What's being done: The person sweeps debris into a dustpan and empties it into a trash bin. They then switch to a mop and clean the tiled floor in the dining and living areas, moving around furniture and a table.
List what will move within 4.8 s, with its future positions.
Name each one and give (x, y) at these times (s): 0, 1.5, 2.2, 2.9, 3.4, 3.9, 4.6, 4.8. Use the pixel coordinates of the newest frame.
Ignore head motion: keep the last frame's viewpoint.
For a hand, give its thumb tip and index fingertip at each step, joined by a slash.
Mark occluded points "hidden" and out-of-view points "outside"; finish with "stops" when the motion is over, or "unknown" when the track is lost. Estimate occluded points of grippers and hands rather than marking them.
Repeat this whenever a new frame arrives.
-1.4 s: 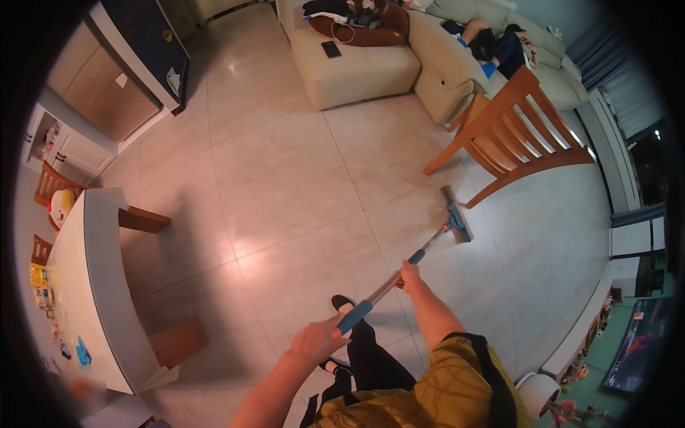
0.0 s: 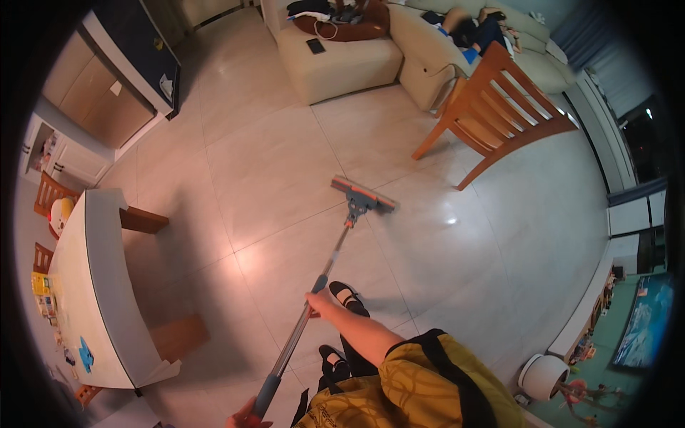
blue-grey and orange sponge mop: (320, 284) (431, 296) (429, 285) (416, 306) (313, 389) (451, 326) (394, 362) (344, 386)
left hand: (269, 424)/(255, 401) (364, 377)/(359, 360) (358, 365)/(357, 352) (341, 403)/(338, 386) outside (391, 397)/(387, 378) outside/(297, 422) outside
right hand: (306, 296)/(324, 289) (407, 301)/(406, 305) (408, 289)/(403, 296) (400, 305)/(405, 312) (306, 369)/(313, 370) (431, 319)/(427, 324) (369, 353)/(368, 360) (321, 373)/(323, 377)

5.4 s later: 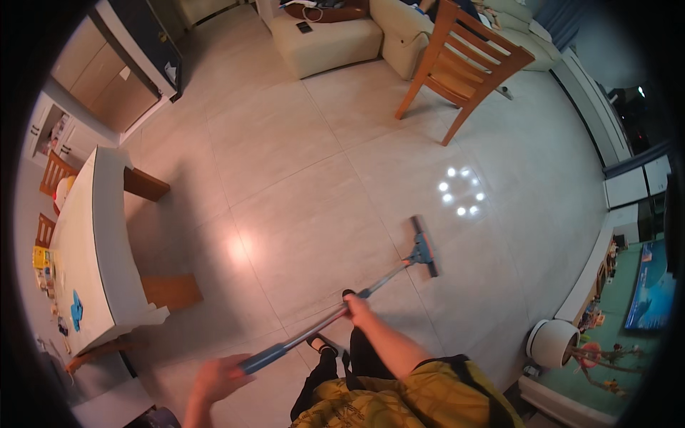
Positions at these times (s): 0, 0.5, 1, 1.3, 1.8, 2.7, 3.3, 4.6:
blue-grey and orange sponge mop: (364, 294) (350, 311) (291, 354) (298, 284) (317, 259) (294, 368) (245, 311) (196, 318)
left hand: (253, 380)/(248, 359) (253, 408)/(244, 389) outside (268, 417)/(267, 408) (320, 386)/(310, 375) outside (284, 412)/(284, 402) (237, 402)/(239, 393)
right hand: (344, 297)/(345, 299) (342, 309)/(341, 315) (284, 368)/(298, 363) (294, 299)/(298, 302) (319, 272)/(333, 263) (300, 382)/(309, 373) (263, 318)/(270, 296) (217, 325)/(226, 320)

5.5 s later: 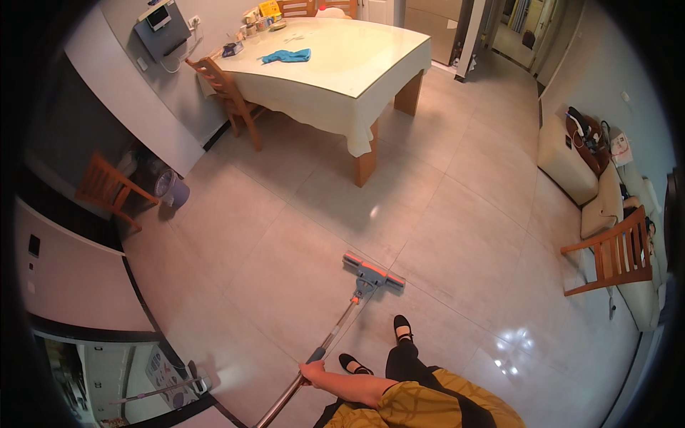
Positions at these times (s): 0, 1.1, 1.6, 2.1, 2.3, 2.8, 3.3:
blue-grey and orange sponge mop: (317, 355) (450, 245) (382, 339) (363, 369) (373, 355) (480, 256) (463, 296)
left hand: outside (419, 335)/(409, 312) outside outside outside (449, 339)/(438, 316) (417, 381)/(413, 353)
right hand: (300, 364)/(318, 364) (425, 274)/(437, 271) (361, 344)/(363, 348) (331, 373)/(338, 375) (343, 360)/(360, 358) (447, 277)/(458, 276) (431, 316)/(451, 308)

